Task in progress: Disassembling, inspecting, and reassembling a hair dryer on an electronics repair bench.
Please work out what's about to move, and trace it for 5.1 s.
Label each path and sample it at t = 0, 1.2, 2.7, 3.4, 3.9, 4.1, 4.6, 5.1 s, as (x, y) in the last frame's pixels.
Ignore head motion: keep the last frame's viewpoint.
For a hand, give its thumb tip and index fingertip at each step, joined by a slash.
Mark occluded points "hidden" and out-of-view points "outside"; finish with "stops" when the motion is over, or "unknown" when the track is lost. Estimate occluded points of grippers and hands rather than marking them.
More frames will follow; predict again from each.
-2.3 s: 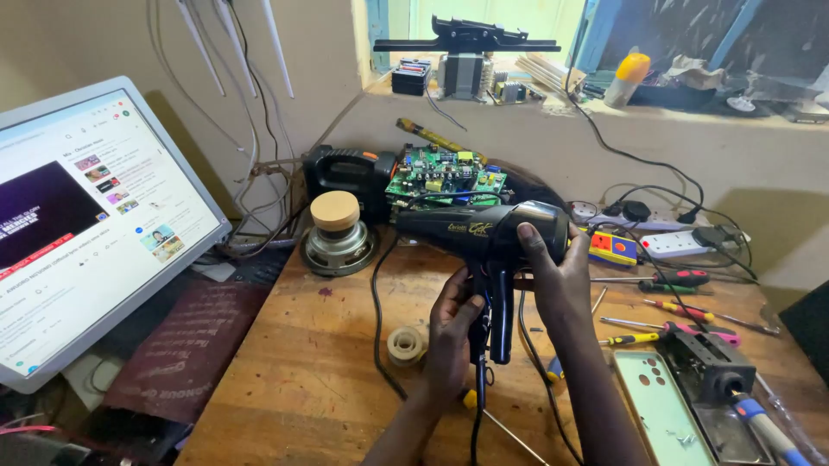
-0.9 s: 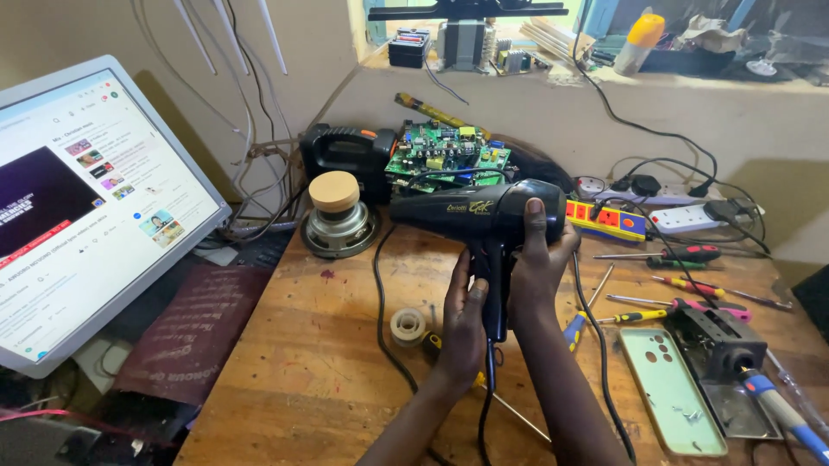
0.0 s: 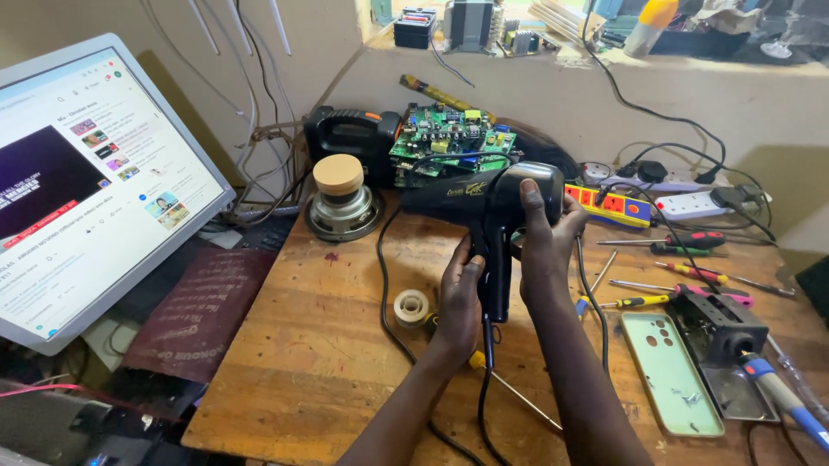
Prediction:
black hair dryer body: (469, 202) (468, 203) (473, 209) (489, 205) (494, 206) (511, 213) (505, 224) (501, 216)
black hair dryer rear cover: (536, 195) (540, 206) (540, 212) (565, 213) (556, 234) (571, 247) stops
left hand: (477, 256)/(476, 226) (481, 258)/(478, 229) (483, 266)/(480, 242) (525, 281)/(498, 225) (514, 298)/(500, 237) (525, 311)/(510, 246) (534, 273)/(509, 266) (523, 277)/(505, 257)
right hand: (525, 175)/(557, 193) (524, 187)/(562, 201) (519, 198)/(562, 210) (564, 198)/(589, 207) (569, 204)/(562, 176) (591, 209)/(570, 188) (593, 218)/(571, 198) (540, 251)/(567, 196)

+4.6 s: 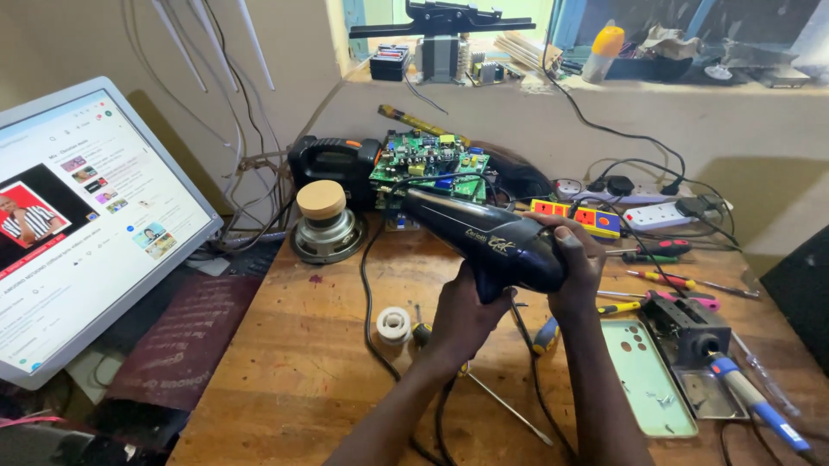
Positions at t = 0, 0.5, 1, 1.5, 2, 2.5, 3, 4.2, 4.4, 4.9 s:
black hair dryer body: (479, 238) (476, 231) (478, 233) (490, 231) (481, 209) (472, 207) (469, 214) (461, 212) stops
black hair dryer rear cover: (539, 263) (542, 258) (536, 263) (552, 271) (513, 255) (516, 253) (541, 244) (535, 247) stops
left hand: (510, 284)/(487, 279) (500, 289)/(482, 270) (508, 295)/(490, 280) (503, 293)/(496, 283) (484, 277)/(489, 271) (490, 288)/(488, 280) (464, 212)/(453, 195) (484, 201)/(458, 183) (478, 199)/(455, 182) (468, 186)/(458, 173)
right hand: (559, 229)/(539, 212) (513, 262)/(536, 210) (543, 228)/(533, 214) (610, 237)/(565, 234) (472, 311)/(524, 196) (478, 289)/(529, 211) (523, 261)/(556, 207) (512, 269)/(554, 211) (510, 268)/(555, 211) (519, 265)/(554, 211)

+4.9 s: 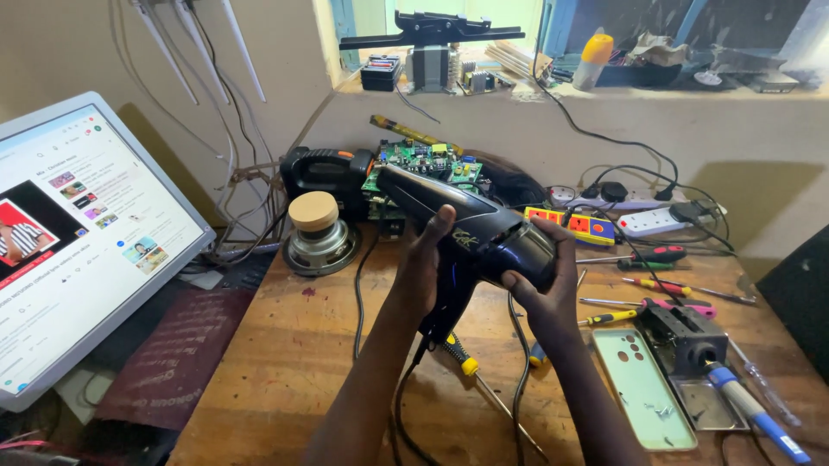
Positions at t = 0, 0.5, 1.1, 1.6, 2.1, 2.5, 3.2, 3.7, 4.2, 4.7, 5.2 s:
black hair dryer body: (451, 224) (451, 223) (453, 222) (456, 218) (451, 215) (450, 218) (457, 213) (457, 211) (460, 207) (485, 206) (490, 216)
black hair dryer rear cover: (525, 259) (519, 257) (519, 257) (525, 255) (527, 259) (527, 264) (534, 259) (532, 257) (534, 257) (557, 241) (559, 243)
left hand: (456, 200)/(447, 186) (450, 201)/(449, 191) (458, 202)/(450, 190) (469, 201)/(456, 186) (452, 191)/(454, 183) (451, 193)/(455, 185) (484, 207)/(456, 194) (485, 206)/(456, 195) (499, 199)/(468, 187) (496, 231)/(488, 223) (509, 291)/(504, 250)
right hand: (511, 277)/(545, 221) (496, 275)/(537, 220) (497, 270)/(543, 220) (500, 268)/(548, 223) (517, 281)/(556, 225) (514, 293)/(558, 230) (511, 281)/(560, 226) (509, 275)/(553, 224) (516, 266)/(562, 228) (544, 236)/(579, 211) (548, 236)/(580, 215)

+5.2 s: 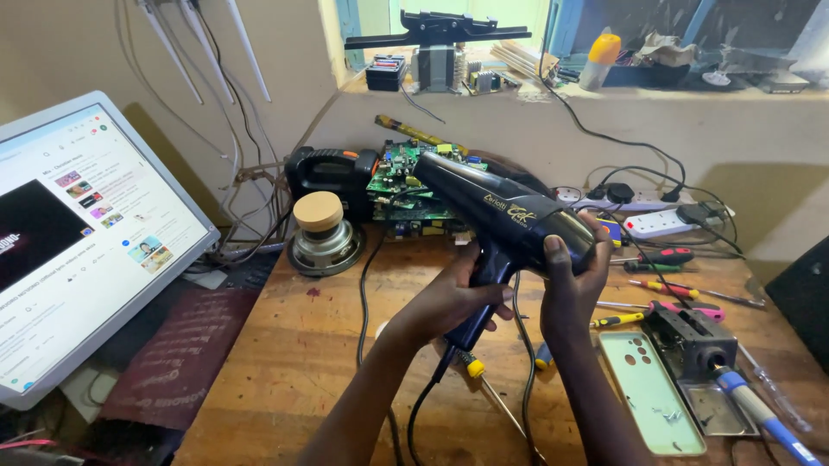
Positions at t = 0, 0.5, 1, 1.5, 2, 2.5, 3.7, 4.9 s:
black hair dryer body: (495, 216) (497, 200) (484, 201) (453, 214) (440, 205) (452, 208) (449, 207) (465, 208)
black hair dryer rear cover: (565, 243) (560, 232) (553, 225) (547, 230) (540, 234) (532, 237) (530, 241) (548, 230)
left hand: (514, 292)/(509, 251) (528, 281)/(489, 210) (514, 282)/(489, 218) (498, 280)/(488, 245) (451, 259)/(460, 245) (449, 255)/(467, 259) (484, 272)/(478, 253) (478, 271)/(488, 249)
right hand: (554, 236)/(586, 215) (562, 226)/(537, 216) (506, 245)/(494, 242) (503, 243)/(508, 243) (481, 270)/(499, 257) (470, 271)/(475, 267) (472, 284)/(476, 281) (488, 259)/(486, 263)

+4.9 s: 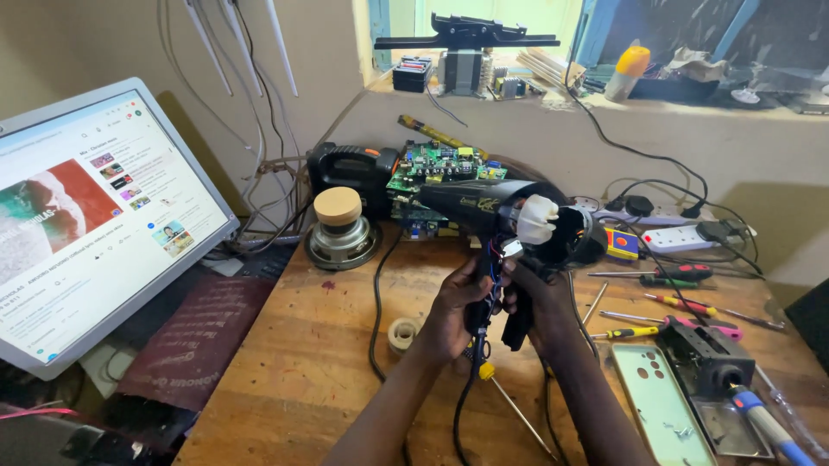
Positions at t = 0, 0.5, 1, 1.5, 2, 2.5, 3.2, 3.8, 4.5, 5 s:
black hair dryer body: (487, 212) (491, 219) (492, 220) (486, 208) (504, 206) (492, 207) (495, 206) (498, 212) (499, 223) (504, 222)
black hair dryer rear cover: (567, 239) (565, 241) (576, 243) (579, 245) (564, 254) (564, 253) (574, 249) (583, 247) (577, 249) (573, 247)
left hand: (497, 276)/(506, 255) (478, 270)/(497, 264) (482, 277)/(499, 258) (518, 285)/(506, 249) (510, 283)/(484, 260) (506, 277)/(476, 253) (509, 283)/(490, 256) (505, 278)/(490, 236) (479, 271)/(493, 256) (487, 272)/(498, 268)
right hand: (505, 264)/(503, 268) (490, 271)/(496, 273) (491, 276)/(500, 273) (502, 271)/(506, 270) (509, 265)/(513, 266) (508, 268)/(511, 270) (508, 271)/(509, 270) (505, 267)/(508, 268) (497, 263)/(506, 263) (499, 271)/(503, 272)

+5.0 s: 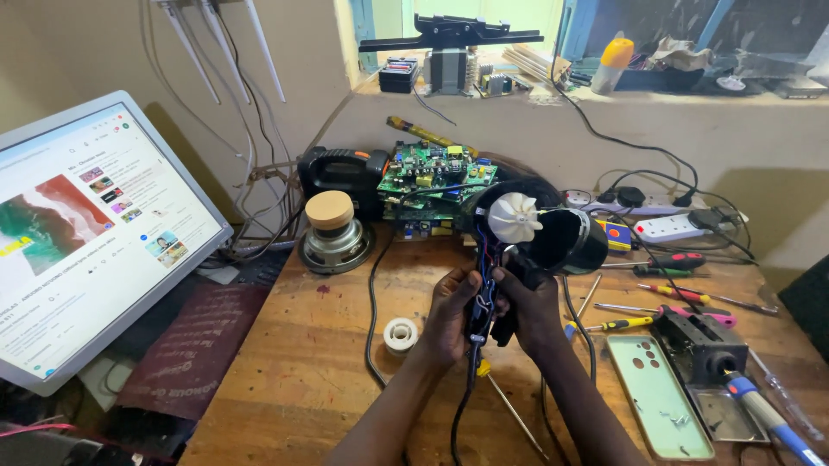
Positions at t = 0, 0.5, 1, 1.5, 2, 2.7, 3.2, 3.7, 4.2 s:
black hair dryer body: (495, 221) (503, 221) (505, 220) (504, 220) (510, 220) (489, 216) (478, 209) stops
black hair dryer rear cover: (565, 243) (574, 247) (576, 248) (573, 246) (578, 246) (559, 234) (569, 223) (537, 214) (537, 213)
left hand: (480, 272)/(491, 267) (485, 271)/(489, 280) (489, 267)/(496, 263) (487, 270)/(494, 257) (491, 292)/(495, 261) (471, 279)/(477, 259) (470, 269)/(475, 253) (480, 275)/(487, 253) (485, 278)/(487, 257)
right hand: (492, 269)/(496, 271) (497, 268)/(505, 267) (496, 270)/(501, 268) (497, 267)/(502, 266) (496, 269)/(503, 275) (503, 259)/(500, 261) (514, 257)/(518, 255) (497, 260)/(503, 263) (495, 259)/(505, 265)

